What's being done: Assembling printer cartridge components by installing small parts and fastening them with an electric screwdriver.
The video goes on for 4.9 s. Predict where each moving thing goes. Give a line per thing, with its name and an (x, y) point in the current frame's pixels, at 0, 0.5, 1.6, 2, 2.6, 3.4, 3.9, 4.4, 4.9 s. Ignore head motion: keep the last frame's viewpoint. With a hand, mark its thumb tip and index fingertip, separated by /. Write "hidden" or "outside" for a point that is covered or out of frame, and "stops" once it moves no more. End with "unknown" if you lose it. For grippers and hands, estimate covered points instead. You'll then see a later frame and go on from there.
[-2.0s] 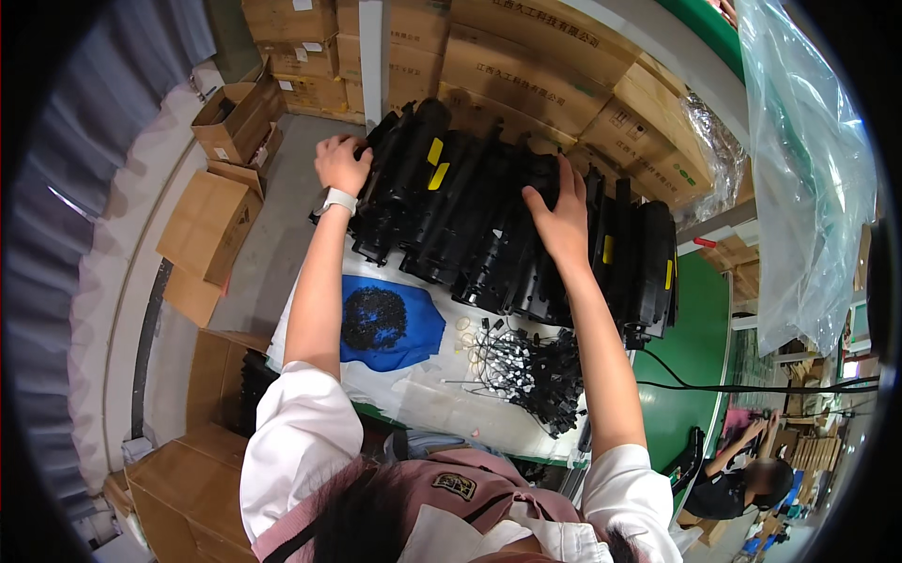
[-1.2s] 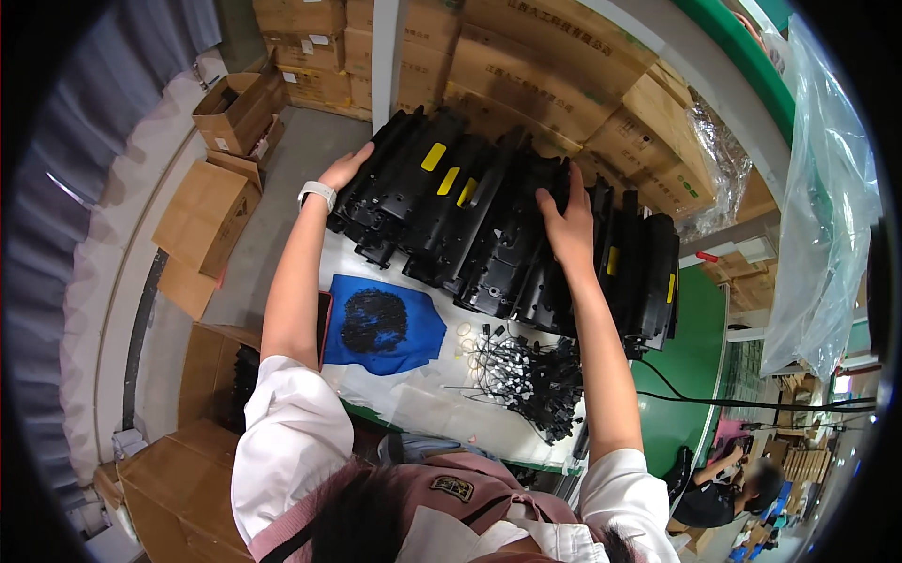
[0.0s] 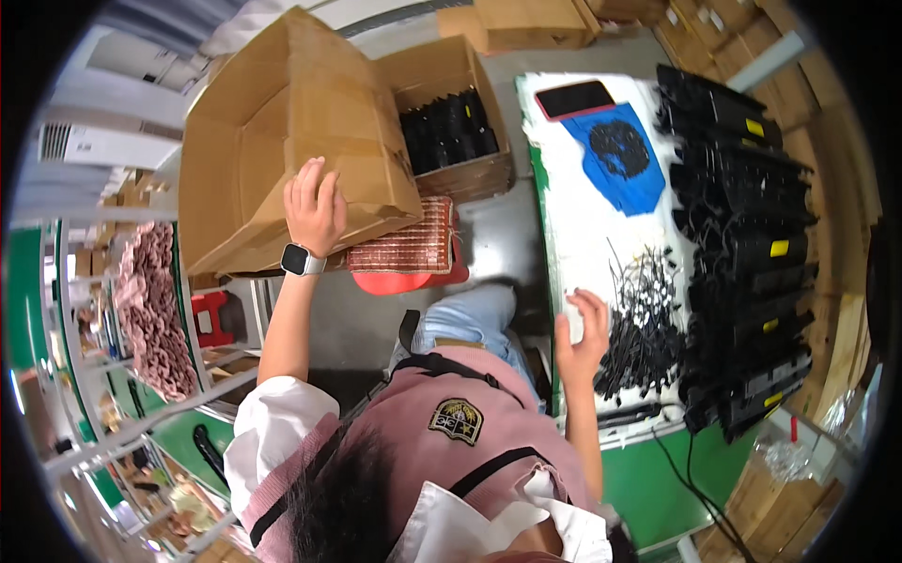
large empty cardboard box: (289, 141) (226, 190) (323, 47) stops
woven bamboo seat cushion: (406, 239) (406, 239) (396, 234) (401, 240) (402, 237) (410, 280) hidden hidden hidden
red plastic stool: (402, 281) (402, 281) (402, 281) (402, 281) (408, 285) (413, 256) hidden hidden hidden
left hand: (339, 185)/(330, 165) (324, 254)/(309, 248) (291, 308)/(290, 304) (339, 320)/(342, 321) (401, 275)/(403, 275) (380, 276)/(361, 262) (426, 251)/(427, 231) (441, 182)/(455, 177) (425, 197)/(430, 192)
right hand: (569, 317)/(575, 301) (469, 313)/(472, 299) (367, 253)/(374, 261) (471, 348)/(471, 345) (528, 306)/(531, 297) (551, 271)/(559, 255) (538, 263)/(547, 242) (542, 253)/(553, 236) (545, 254)/(555, 246)

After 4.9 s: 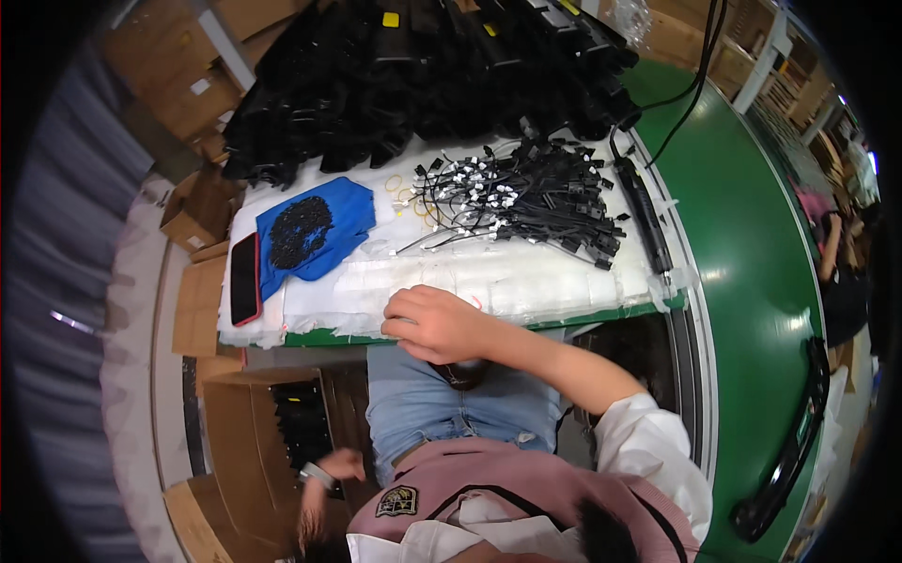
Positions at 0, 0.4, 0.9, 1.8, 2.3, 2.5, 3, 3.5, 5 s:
black cartridge housing with silver plate: hidden hidden (271, 33) (336, 17) (252, 0) outside (417, 272) (423, 269) (421, 260)
black cartridge housing: hidden hidden hidden (316, 2) outside outside (413, 299) (433, 322) (425, 303)
left hand: (368, 479)/(364, 472) (414, 299)/(410, 283) (401, 223)/(399, 215) (398, 212)/(397, 201) (366, 84)/(312, 56) (354, 88)/(295, 56) (347, 305)/(325, 258) (395, 364)/(387, 338) (284, 227)/(278, 227)
right hand: (413, 350)/(398, 337) (481, 246)/(474, 218) (261, 49)/(271, 15) outside outside outside (495, 299)/(481, 281) (497, 339)/(495, 329) (638, 204)/(665, 199)

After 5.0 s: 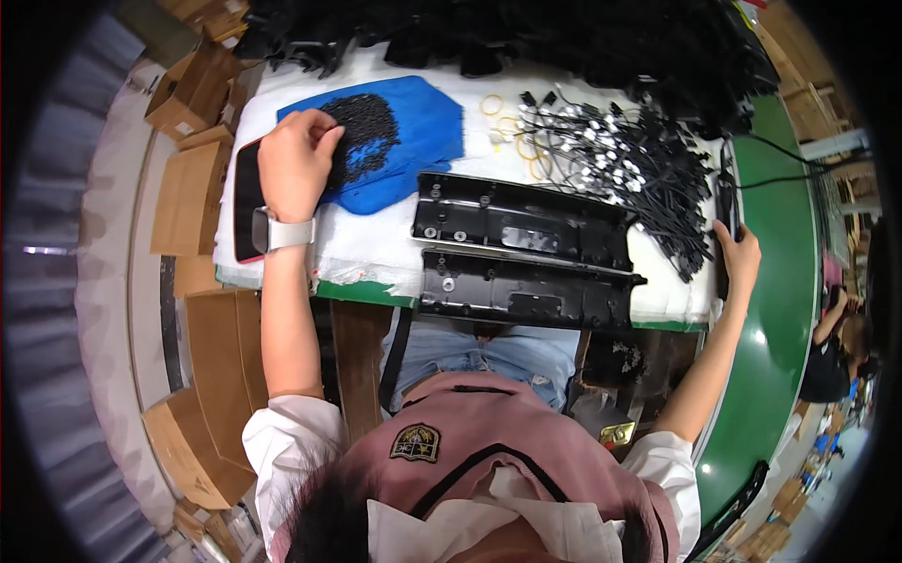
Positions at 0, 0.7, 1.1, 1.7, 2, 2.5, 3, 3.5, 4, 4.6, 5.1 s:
black electric screwdriver: (727, 232) (787, 317) (732, 352) (728, 334) (733, 370) (724, 360) (721, 360) (711, 352) (667, 311) (632, 280) (635, 294)
black cable with white connector: hidden hidden hidden hidden (540, 98) (525, 93) (465, 76) (527, 245) (422, 197) (432, 211) (444, 200)
left hand: (337, 129)/(327, 128) (433, 159)/(427, 158) (546, 326)/(566, 313) (555, 287)/(588, 228) (519, 98)/(532, 94) (498, 98)/(504, 79) (478, 94)/(488, 64) (528, 242)/(541, 237) (531, 243)/(529, 234) stops
right hand: (718, 220)/(737, 223) (796, 331)/(813, 256) (795, 416)/(808, 350) (793, 364)/(786, 310) (781, 408)/(781, 350) (772, 399)/(768, 344) (760, 394)/(757, 342) (759, 418)/(768, 342) (680, 403)/(704, 324) (610, 355)/(643, 284) (605, 330)/(638, 271)

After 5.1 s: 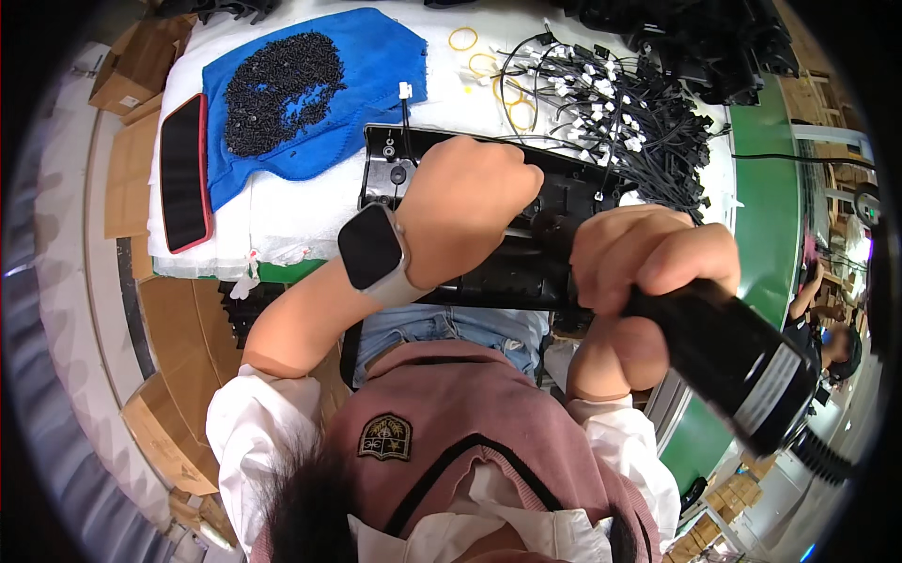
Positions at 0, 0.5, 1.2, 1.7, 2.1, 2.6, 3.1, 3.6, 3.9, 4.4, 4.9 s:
black electric screwdriver: (684, 338) (719, 378) (724, 352) (720, 358) (708, 383) (709, 335) (688, 298) (691, 304) (687, 318) (695, 336) (698, 323)
left hand: (517, 200)/(510, 196) (294, 95)/(278, 88) (368, 142)/(383, 128) (474, 234)/(483, 214) (483, 237)/(492, 227) (423, 183)/(430, 180) (443, 194)/(444, 191) (444, 194)/(448, 190) (477, 211)/(480, 196) (494, 240)/(504, 226) (493, 256)/(503, 244)
right hand: (631, 369)/(676, 288) (717, 463)/(760, 379) (773, 452)/(800, 381) (775, 475)/(812, 407) (739, 500)/(782, 446) (735, 423)/(769, 333) (705, 375)/(738, 274) (705, 364)/(730, 266) (747, 423)/(771, 344) (765, 441)/(784, 377) (780, 406)/(794, 337)

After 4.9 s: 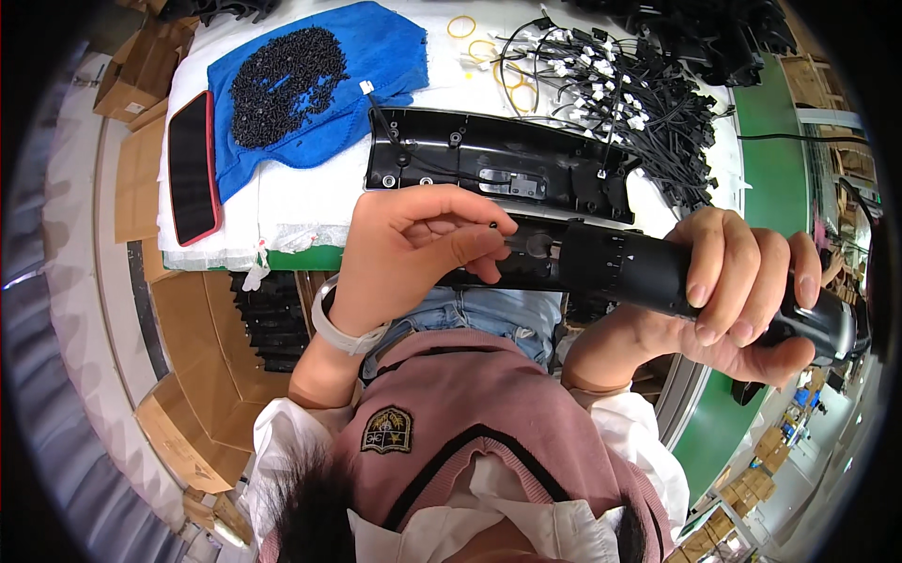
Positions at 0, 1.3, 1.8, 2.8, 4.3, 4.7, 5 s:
black electric screwdriver: (705, 289) (664, 302) (680, 298) (712, 319) (720, 364) (698, 371) (673, 388)
black cable with white connector: hidden hidden hidden hidden (475, 126) (488, 305) (516, 272)
left hand: (492, 233)/(502, 220) (449, 176)/(449, 167) (445, 169)/(446, 167) (512, 274)/(522, 260) (570, 10)/outside (517, 270)/(523, 258) (518, 267)/(520, 262)
right hand: (797, 375)/(806, 298) (607, 361)/(659, 270) (585, 328)/(636, 239) (785, 390)/(794, 322) (762, 415)/(772, 366) (740, 442)/(757, 384) (678, 473)/(708, 412)

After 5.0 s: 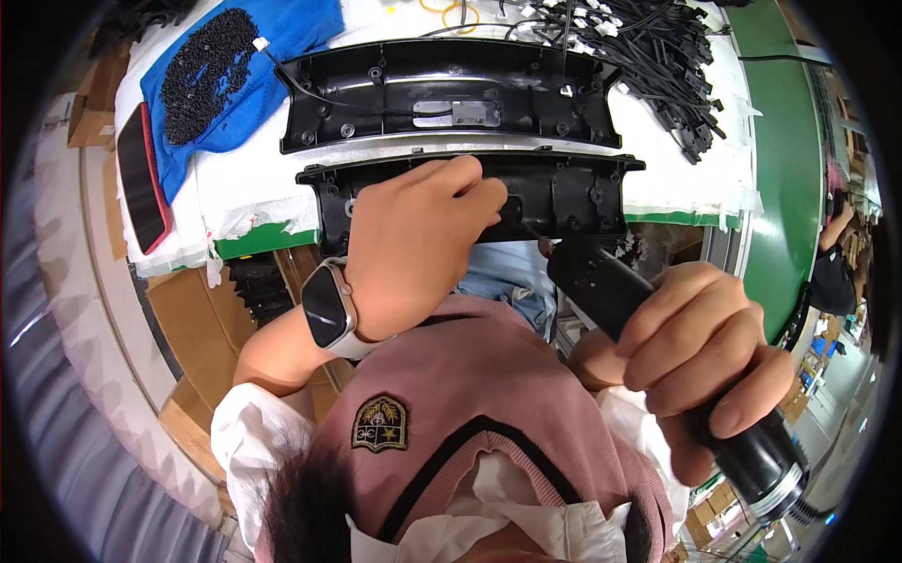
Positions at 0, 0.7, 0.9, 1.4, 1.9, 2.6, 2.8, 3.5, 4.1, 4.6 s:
black cartridge housing: (507, 197) (507, 197) (507, 197) (507, 197) (507, 197) (507, 197) (507, 197) (507, 197) (469, 198) (470, 196)
black electric screwdriver: (679, 373) (641, 394) (622, 396) (603, 412) (698, 421) (720, 413) (730, 375) (698, 367) (620, 396) (586, 402)
black cable with white connector: (486, 221) (496, 221) (494, 220) (502, 225) (381, 261) (381, 261) (381, 261) (381, 261) (463, 217) (465, 215)
left hand: (481, 216)/(481, 209) (486, 214)/(478, 208) (483, 213)/(476, 207) (485, 212)/(469, 211) (226, 64)/(210, 67) (203, 63)/(196, 61) (277, 106)/(278, 94) (456, 287)/(469, 271) (454, 254)/(449, 222) (453, 253)/(443, 229)
right hand: (680, 488)/(725, 414) (600, 498)/(645, 431) (568, 488)/(610, 422) (527, 465)/(569, 394) (664, 508)/(717, 443) (675, 491)/(736, 408) (736, 490)/(791, 405) (750, 484)/(781, 416) (584, 508)/(626, 448) (519, 488)/(555, 430)

